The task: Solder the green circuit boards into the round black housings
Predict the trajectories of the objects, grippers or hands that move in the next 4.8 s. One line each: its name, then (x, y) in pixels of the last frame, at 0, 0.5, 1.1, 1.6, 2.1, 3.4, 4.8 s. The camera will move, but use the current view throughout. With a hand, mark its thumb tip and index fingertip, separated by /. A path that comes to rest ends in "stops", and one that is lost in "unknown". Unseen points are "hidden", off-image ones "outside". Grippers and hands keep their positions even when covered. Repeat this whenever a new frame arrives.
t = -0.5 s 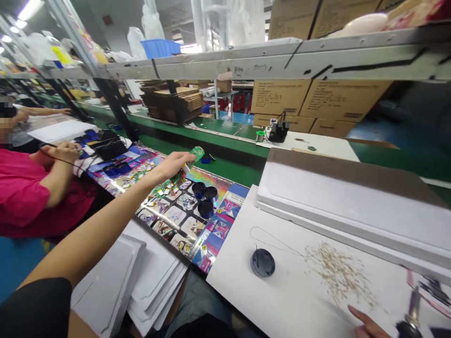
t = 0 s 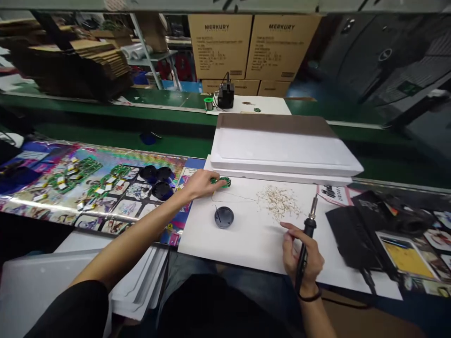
black soldering iron: (307, 239) (306, 240) (303, 239) (303, 238) (303, 232) (259, 216) (250, 222)
green circuit board with battery: hidden hidden hidden hidden (220, 176) (234, 218) (232, 222)
bunch of green circuit boards with batteries: (221, 182) (223, 185) (220, 180) (217, 175) hidden (200, 188) (200, 188)
left hand: (227, 181)/(212, 187) (225, 183)/(225, 185) (217, 177)/(218, 181) (215, 170)/(215, 174) (220, 178)/(220, 161) (241, 217)/(227, 214) (230, 213)/(230, 214)
right hand: (286, 233)/(290, 232) (286, 234)/(289, 231) (284, 234)/(287, 230) (284, 233)/(286, 228) (276, 227)/(283, 223) (229, 235)/(240, 219) (236, 232)/(235, 223)

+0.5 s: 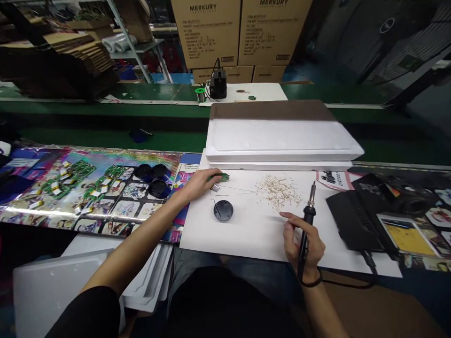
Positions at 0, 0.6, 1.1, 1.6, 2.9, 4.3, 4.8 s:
black soldering iron: (307, 228) (303, 227) (303, 226) (303, 221) (257, 208) (249, 214) (249, 214)
green circuit board with battery: hidden hidden hidden (215, 169) (231, 211) (231, 216) (233, 216)
bunch of green circuit boards with batteries: (220, 178) (217, 174) (213, 169) hidden (196, 184) stops
left hand: (222, 177)/(222, 178) (213, 171)/(215, 175) (210, 164)/(210, 168) (215, 172)/(214, 154) (239, 211)/(225, 209) (228, 207)/(228, 207) (231, 210)/(231, 210)
right hand: (286, 223)/(289, 220) (284, 223)/(286, 219) (284, 223)/(286, 218) (276, 218)/(282, 213) (229, 229)/(237, 213) (236, 225)/(233, 216) (234, 224)/(232, 213)

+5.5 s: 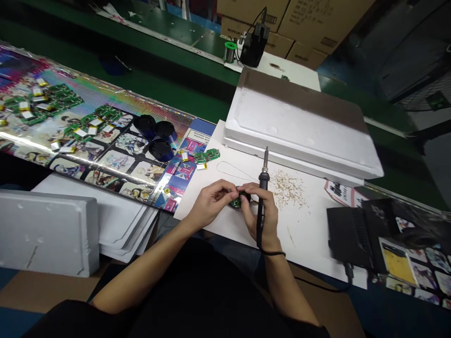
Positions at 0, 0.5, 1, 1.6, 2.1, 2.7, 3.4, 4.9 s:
black soldering iron: (262, 194) (265, 192) (269, 197) (266, 202) (261, 204) (306, 222) (303, 229) (296, 228)
right hand: (243, 198)/(246, 192) (242, 196)/(251, 188) (242, 198)/(255, 197) (245, 206)/(250, 202) (241, 210)/(245, 205) (291, 216)/(293, 208) (280, 218)/(280, 214) (273, 221)/(270, 215)

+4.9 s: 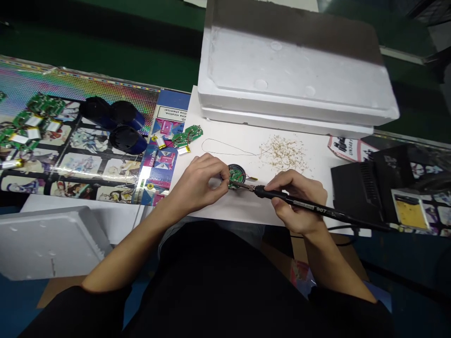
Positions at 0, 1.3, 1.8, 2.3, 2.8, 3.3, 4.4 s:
black soldering iron: (300, 202) (266, 184) (264, 177) (264, 178) (304, 184) (296, 184) hidden
right hand: (272, 198)/(268, 192) (241, 191)/(246, 179) (239, 184)/(244, 171) (242, 186)/(245, 173) (290, 180)/(292, 168) (282, 185)/(282, 177) unknown

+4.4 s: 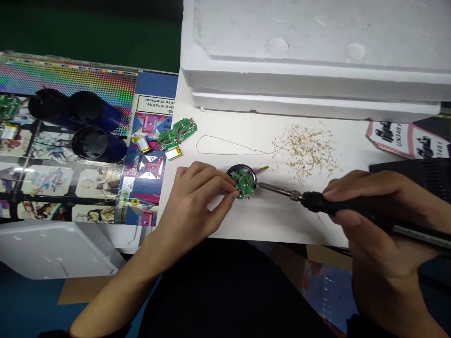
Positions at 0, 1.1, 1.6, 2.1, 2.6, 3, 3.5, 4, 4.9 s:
black soldering iron: hidden (286, 191) (287, 188) (318, 209) (345, 288) (328, 278) (330, 284) (329, 289) (359, 224)

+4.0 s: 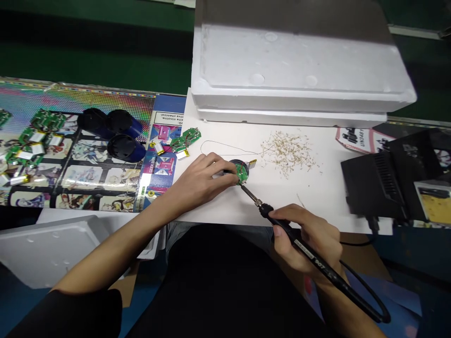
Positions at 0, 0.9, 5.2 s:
black soldering iron: (299, 239) (325, 200) hidden
left hand: (231, 180)/(237, 180) (231, 181)/(236, 181) (202, 160)/(200, 159)
right hand: (274, 225)/(272, 215) (309, 189)/(316, 184) unknown

